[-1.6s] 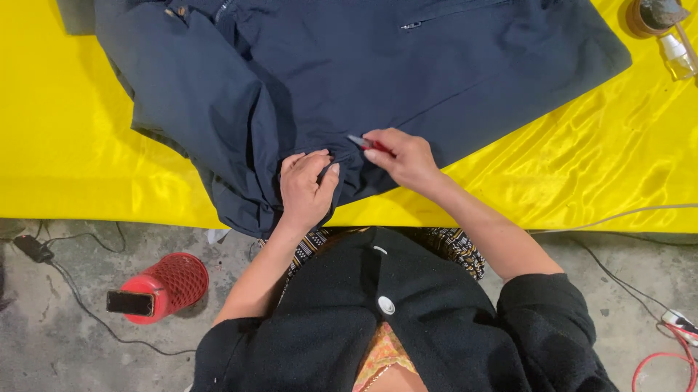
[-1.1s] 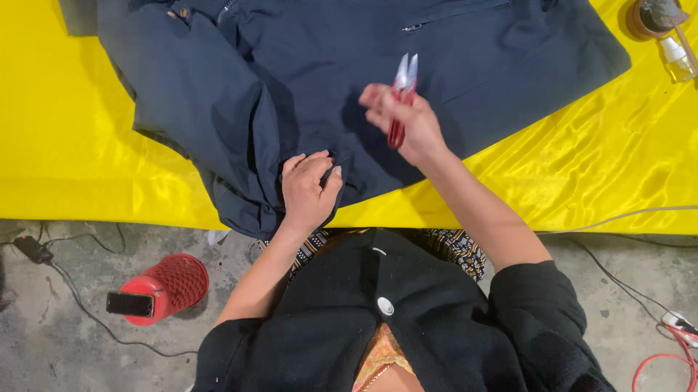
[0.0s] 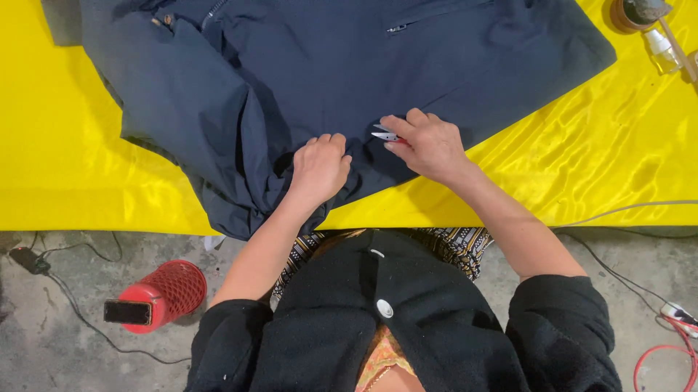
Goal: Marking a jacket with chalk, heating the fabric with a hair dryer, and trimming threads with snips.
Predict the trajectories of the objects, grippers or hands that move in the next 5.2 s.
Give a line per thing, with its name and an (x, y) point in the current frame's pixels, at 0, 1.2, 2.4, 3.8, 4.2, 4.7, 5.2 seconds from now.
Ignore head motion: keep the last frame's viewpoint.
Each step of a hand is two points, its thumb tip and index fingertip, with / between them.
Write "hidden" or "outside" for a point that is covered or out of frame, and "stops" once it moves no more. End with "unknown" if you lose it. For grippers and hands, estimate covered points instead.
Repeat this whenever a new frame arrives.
navy blue jacket: (322, 93) (322, 83) (317, 79) (322, 74) (322, 73) (322, 71) (330, 69)
red thread snips: (393, 136) (408, 109) (431, 86) (463, 72) (434, 90) (432, 88) (417, 99)
left hand: (349, 160)/(341, 154) (371, 73)/(357, 86) (373, 78)/(378, 85) (396, 87)/(368, 89) (393, 74)/(396, 86) (392, 71)/(398, 77) (399, 72)/(405, 81)
right hand: (388, 142)/(386, 117) (377, 120)/(407, 104) (402, 82)/(399, 77) (442, 55)/(433, 57) (404, 89)/(411, 80) (413, 95)/(418, 69) (405, 107)/(411, 78)

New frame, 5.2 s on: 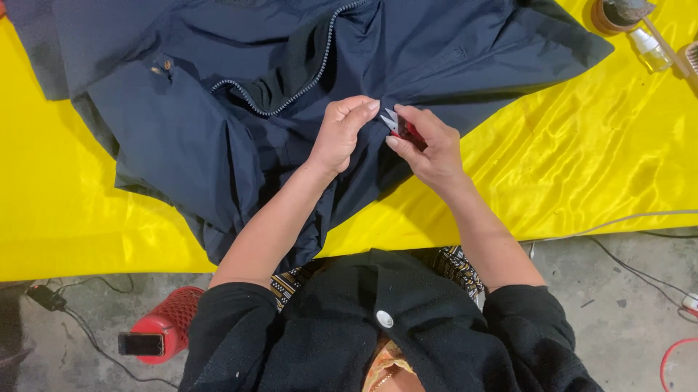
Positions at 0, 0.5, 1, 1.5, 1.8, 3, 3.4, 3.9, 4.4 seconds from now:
red thread snips: (401, 127) (401, 129) (417, 136) (419, 139) (470, 106) (406, 122) (409, 122) (430, 129) (423, 129)
left hand: (380, 103)/(387, 111) (379, 104)/(386, 112) (385, 110)/(390, 123) (387, 113)/(389, 131) (389, 103)/(391, 113) (387, 101)/(393, 106) (387, 105)/(392, 111) (393, 113)/(394, 121) (391, 111)/(395, 123)
right hand: (389, 136)/(393, 108) (391, 136)/(392, 111) (399, 126)/(398, 118) (403, 122)/(401, 122) (451, 94)/(445, 93) (396, 129)/(399, 107) (397, 130)/(400, 108) (402, 123)/(407, 111) (407, 115)/(411, 113)

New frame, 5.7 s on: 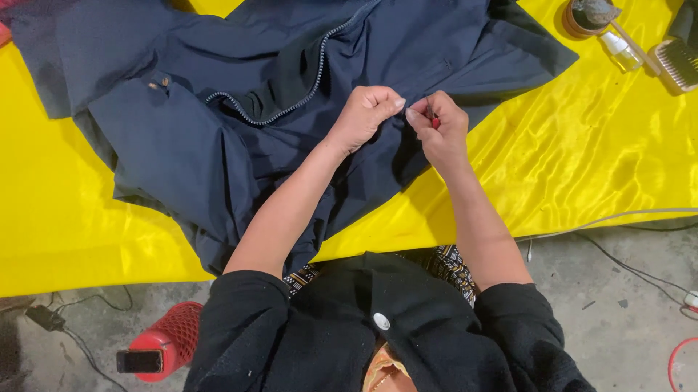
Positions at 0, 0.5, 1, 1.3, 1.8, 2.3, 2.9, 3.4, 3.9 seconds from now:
red thread snips: (433, 119) (418, 109) (426, 110) (444, 107) (447, 116) (437, 131) (500, 25) (410, 93) (449, 88)
left hand: (401, 97)/(402, 107) (393, 98)/(400, 103) (397, 102)/(406, 104) (397, 105)/(405, 108) (356, 82)/(348, 37) (359, 153)/(354, 99) (238, 70)/(226, 74) (338, 154)/(320, 104) (328, 202)/(307, 131)
right hand: (410, 111)/(413, 109) (406, 115)/(414, 98) (409, 113)/(415, 102) (421, 101)/(433, 94) (434, 125)/(447, 125) (413, 109)/(401, 112) outside (404, 65)/(388, 62) (422, 69)/(420, 58)

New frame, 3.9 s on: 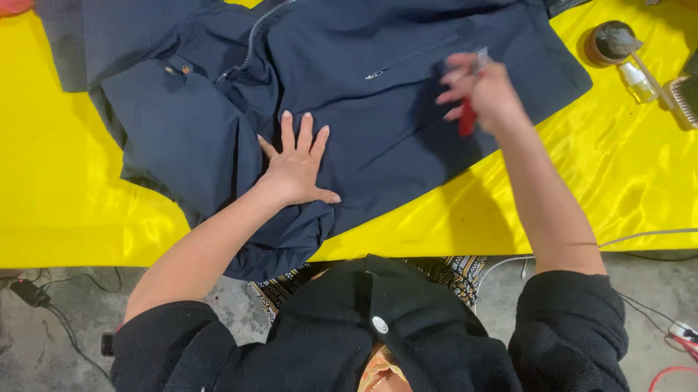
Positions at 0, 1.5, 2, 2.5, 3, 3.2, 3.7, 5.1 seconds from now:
red thread snips: (472, 96) (622, 126) stops
black hair dryer: hidden hidden hidden (695, 48) (650, 63) (666, 67) (697, 77) (652, 92)
left hand: (339, 198)/(325, 125) (340, 198)/(326, 127) (339, 197)/(325, 126) (341, 195)/(325, 125) (355, 190)/(335, 121) (360, 190)/(347, 123) (407, 170)/(422, 125) (410, 246)/(433, 196)

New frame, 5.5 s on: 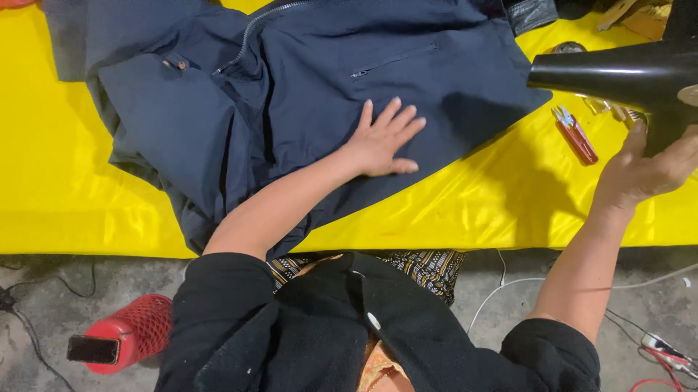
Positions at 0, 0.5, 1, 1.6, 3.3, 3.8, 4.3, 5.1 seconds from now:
black hair dryer: (643, 83) (614, 81) (584, 89) (634, 74) hidden hidden hidden hidden
left hand: (417, 165)/(423, 120) (401, 200)/(420, 165) (386, 217)/(402, 175) (405, 133)/(407, 94) unknown
right hand: (646, 112)/(693, 119) (610, 112)/(645, 114) (580, 113)/(608, 110) (645, 101)/(689, 101) unknown

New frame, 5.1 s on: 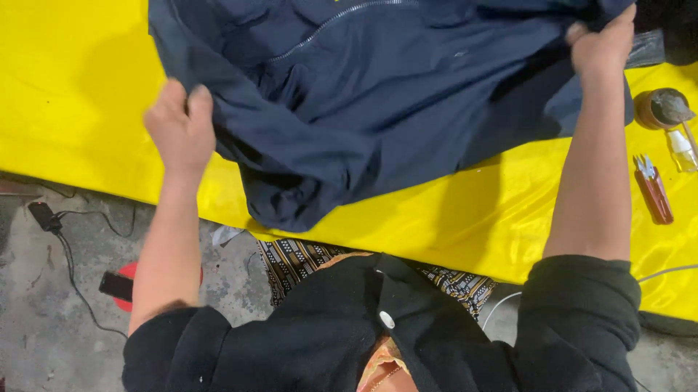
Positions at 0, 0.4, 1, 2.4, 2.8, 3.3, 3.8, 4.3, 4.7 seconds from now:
navy blue jacket: (376, 93) (370, 98) (386, 104) (391, 84) (386, 83) (378, 96) (371, 94) (348, 108) (290, 99)
left hand: (200, 83)/(196, 110) (387, 200)/(412, 195) (251, 94)/(231, 86) (235, 44)/(207, 37) (227, 101)/(221, 116) (263, 105)/(275, 105) (264, 106)/(274, 100) (227, 150)/(245, 133) (230, 154)/(237, 132)
right hand: (576, 28)/(630, 4) outside (411, 176)/(396, 115) (453, 57)/(452, 20) (410, 167)/(391, 138) (441, 196)/(424, 188) (485, 141)/(539, 83) (491, 121)/(513, 114) (464, 38)/(454, 28)

